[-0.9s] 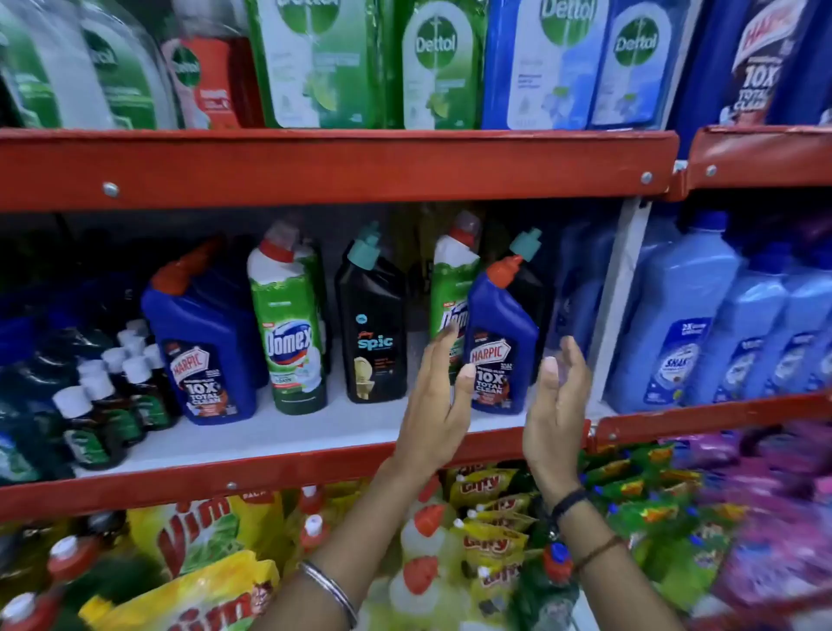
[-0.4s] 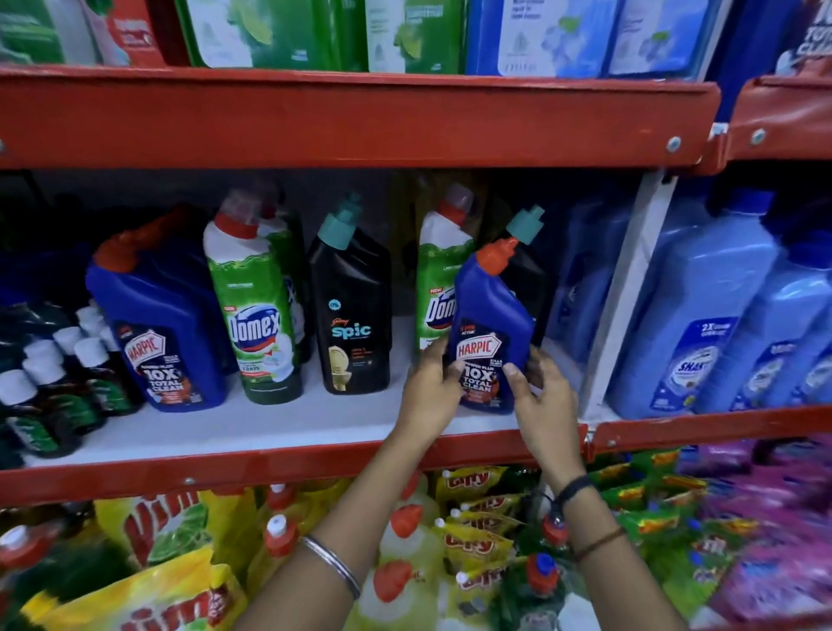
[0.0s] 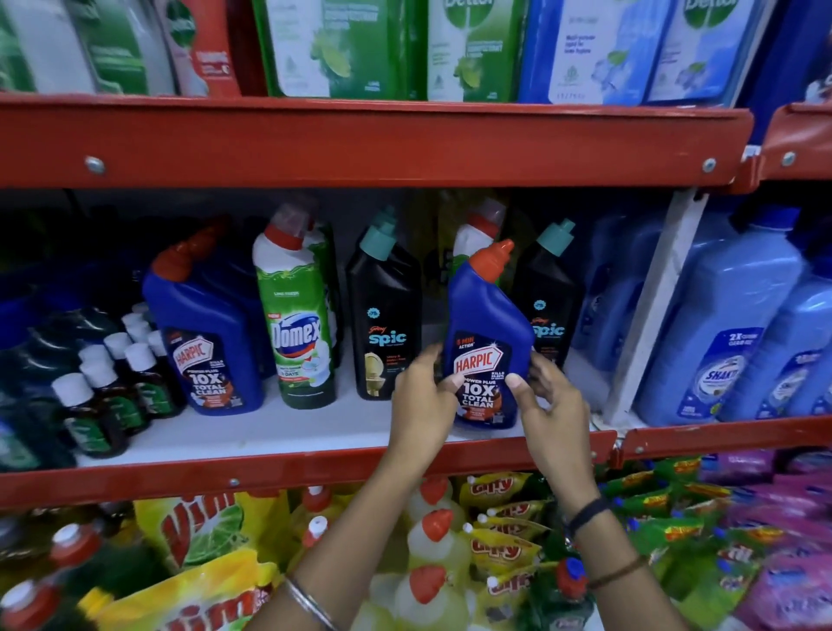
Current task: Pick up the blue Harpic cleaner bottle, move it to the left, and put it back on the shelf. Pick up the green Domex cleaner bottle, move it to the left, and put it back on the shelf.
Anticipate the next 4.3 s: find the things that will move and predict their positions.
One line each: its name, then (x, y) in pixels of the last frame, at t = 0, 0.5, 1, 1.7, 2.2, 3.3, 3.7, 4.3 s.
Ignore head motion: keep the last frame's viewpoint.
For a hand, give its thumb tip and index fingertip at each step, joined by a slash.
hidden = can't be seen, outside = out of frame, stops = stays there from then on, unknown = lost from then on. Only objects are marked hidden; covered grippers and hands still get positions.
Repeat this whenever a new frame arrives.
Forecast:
blue Harpic cleaner bottle: (485, 342) (284, 347) (182, 365) (169, 367) stops
green Domex cleaner bottle: (471, 247) (471, 247) (471, 247) (471, 247) (471, 297) (445, 315) (329, 329) (279, 338)
left hand: (460, 372)/(455, 344) (254, 387)/(251, 350) (153, 408)/(151, 367) (204, 373)/(195, 343) (459, 329)/(461, 314) (424, 369)/(403, 305) (311, 385)/(286, 330) (270, 399)/(234, 344)
right hand: (511, 373)/(512, 348) (311, 381)/(314, 352) (208, 396)/(221, 369) (286, 376)/(295, 359) (493, 323)/(489, 317) (458, 360)/(466, 334) (349, 373)/(363, 349) (303, 384)/(319, 361)

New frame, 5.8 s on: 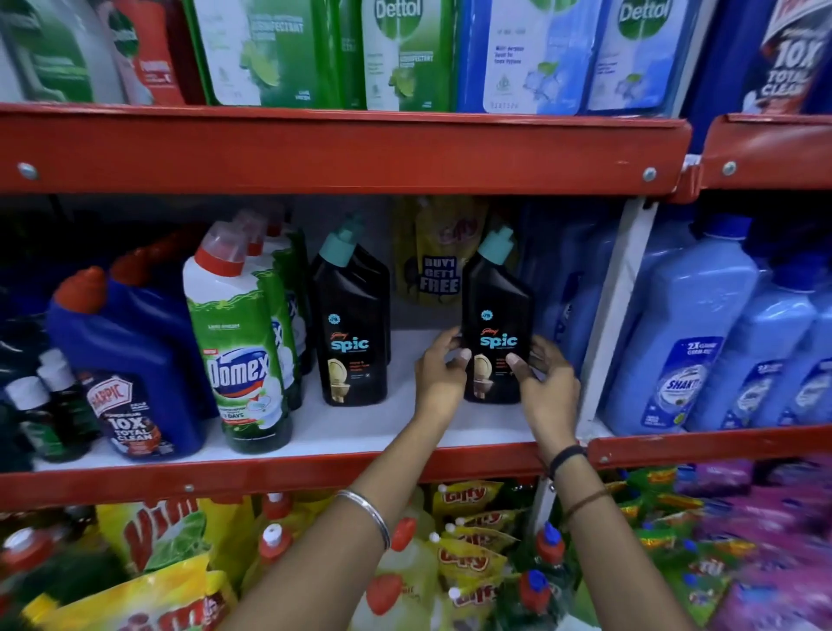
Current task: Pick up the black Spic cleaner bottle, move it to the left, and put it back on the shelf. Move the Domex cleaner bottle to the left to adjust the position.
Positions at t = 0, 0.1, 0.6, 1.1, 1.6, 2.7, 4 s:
green Domex cleaner bottle: (237, 346) (237, 346) (237, 346) (237, 346) (237, 346) (227, 347) (184, 353)
black Spic cleaner bottle: (497, 323) (484, 326) (373, 334) (344, 351) stops
left hand: (465, 356)/(464, 331) (453, 358)/(453, 332) (344, 367)/(332, 332) (312, 381)/(305, 350) (308, 421)/(297, 353) (192, 398)/(205, 362) (39, 407)/(41, 361)
right hand: (509, 356)/(525, 335) (500, 359)/(513, 336) (388, 377)/(402, 350) (359, 391)/(372, 363) (393, 380)/(371, 372) (254, 399)/(261, 371) (129, 437)/(161, 405)

